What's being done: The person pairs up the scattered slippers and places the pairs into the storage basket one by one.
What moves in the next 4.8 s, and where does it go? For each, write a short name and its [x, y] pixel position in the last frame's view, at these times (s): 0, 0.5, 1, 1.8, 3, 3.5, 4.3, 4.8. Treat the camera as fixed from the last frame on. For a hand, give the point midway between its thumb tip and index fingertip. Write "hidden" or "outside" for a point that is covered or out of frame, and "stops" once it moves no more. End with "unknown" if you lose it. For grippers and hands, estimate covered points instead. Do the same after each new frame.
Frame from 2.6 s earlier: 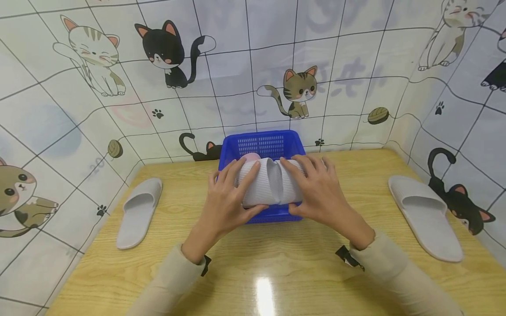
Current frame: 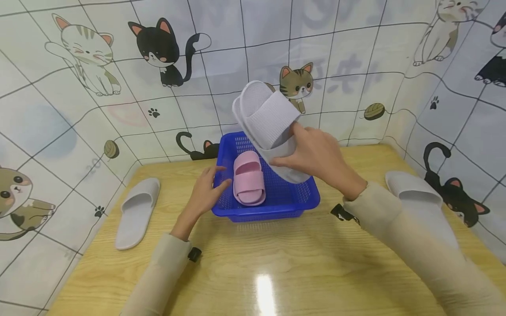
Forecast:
nested pair of light grey slippers: [270, 130] [275, 154] [277, 163] [279, 173] stops
left hand: [231, 174] [229, 175] [230, 174] [229, 176] [226, 177] [228, 174] [209, 173] [166, 176]
right hand: [284, 150] [273, 155] [272, 158] [282, 165] [283, 181] [280, 176] [334, 156] [380, 170]

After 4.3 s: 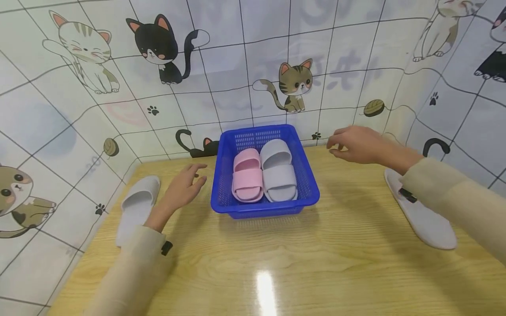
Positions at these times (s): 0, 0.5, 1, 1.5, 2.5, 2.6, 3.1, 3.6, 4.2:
white ribbed slipper: [137, 209] [137, 209] [137, 209] [137, 209] [145, 207] [145, 207] [146, 207] [149, 205] [160, 184]
white ribbed slipper: [422, 213] [422, 213] [422, 213] [422, 213] [402, 208] [401, 207] [400, 208] [395, 207] [383, 176]
left hand: [208, 171] [166, 174] [146, 180] [144, 189] [147, 187] [146, 188] [144, 195] [148, 194] [155, 180]
right hand: [334, 152] [379, 167] [412, 171] [414, 176] [406, 179] [402, 182] [397, 184] [394, 180] [389, 166]

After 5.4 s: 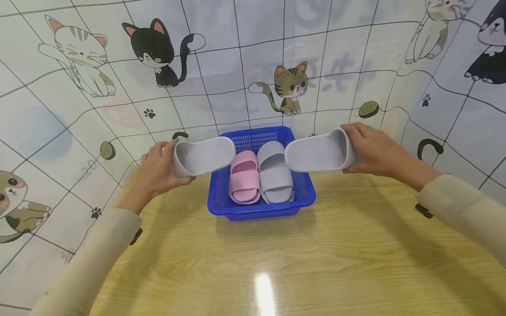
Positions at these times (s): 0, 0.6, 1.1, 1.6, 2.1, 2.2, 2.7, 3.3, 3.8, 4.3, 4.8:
white ribbed slipper: [198, 158] [215, 153] [219, 153] [224, 155] [221, 158] [221, 158] [226, 160] [230, 161] [233, 162] [236, 162] [238, 163]
white ribbed slipper: [326, 152] [308, 150] [302, 151] [300, 152] [299, 155] [298, 155] [294, 156] [292, 157] stops
left hand: [188, 159] [202, 156] [205, 158] [208, 160] [207, 162] [207, 162] [213, 164] [213, 165] [216, 166] [219, 167] [221, 168]
right hand: [346, 151] [332, 148] [326, 151] [326, 152] [325, 153] [324, 154] [320, 155] [317, 157] [315, 157] [313, 158] [311, 159]

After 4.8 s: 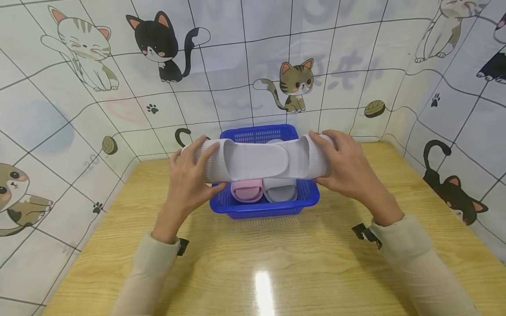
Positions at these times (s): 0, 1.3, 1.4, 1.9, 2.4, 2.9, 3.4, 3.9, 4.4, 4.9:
white ribbed slipper: [242, 161] [248, 163] [248, 163] [251, 164] [253, 165] [254, 166] [256, 168] stops
left hand: [225, 166] [232, 169] [233, 169] [236, 171] [240, 171] [243, 173] [246, 175] [248, 176] stops
right hand: [316, 159] [312, 161] [311, 161] [310, 162] [306, 164] [303, 166] stops

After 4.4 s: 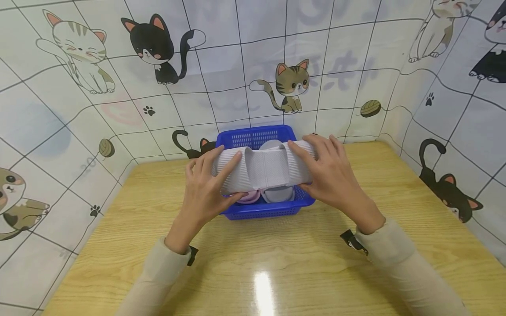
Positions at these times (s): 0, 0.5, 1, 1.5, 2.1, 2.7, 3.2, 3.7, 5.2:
white ribbed slipper: [293, 164] [293, 165] [292, 165] [290, 167] [289, 169] [285, 172] [284, 173] [283, 174] [281, 177]
left hand: [246, 177] [247, 177] [248, 178] [249, 178] [252, 180] [253, 181] [254, 182] stops

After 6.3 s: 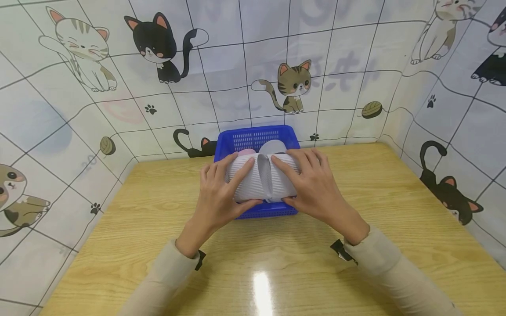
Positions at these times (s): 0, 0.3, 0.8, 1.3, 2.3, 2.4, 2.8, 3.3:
white ribbed slipper: [258, 176] [258, 177] [258, 176] [258, 176] [264, 159] [264, 159] [261, 162] [250, 172]
white ribbed slipper: [281, 178] [282, 178] [282, 178] [283, 178] [296, 166] [296, 165] [292, 166] [274, 161]
left hand: [260, 183] [261, 184] [261, 183] [261, 182] [209, 149] [214, 156] [220, 170] [220, 169]
right hand: [282, 181] [281, 182] [282, 181] [282, 182] [289, 174] [290, 173] [289, 173] [270, 160]

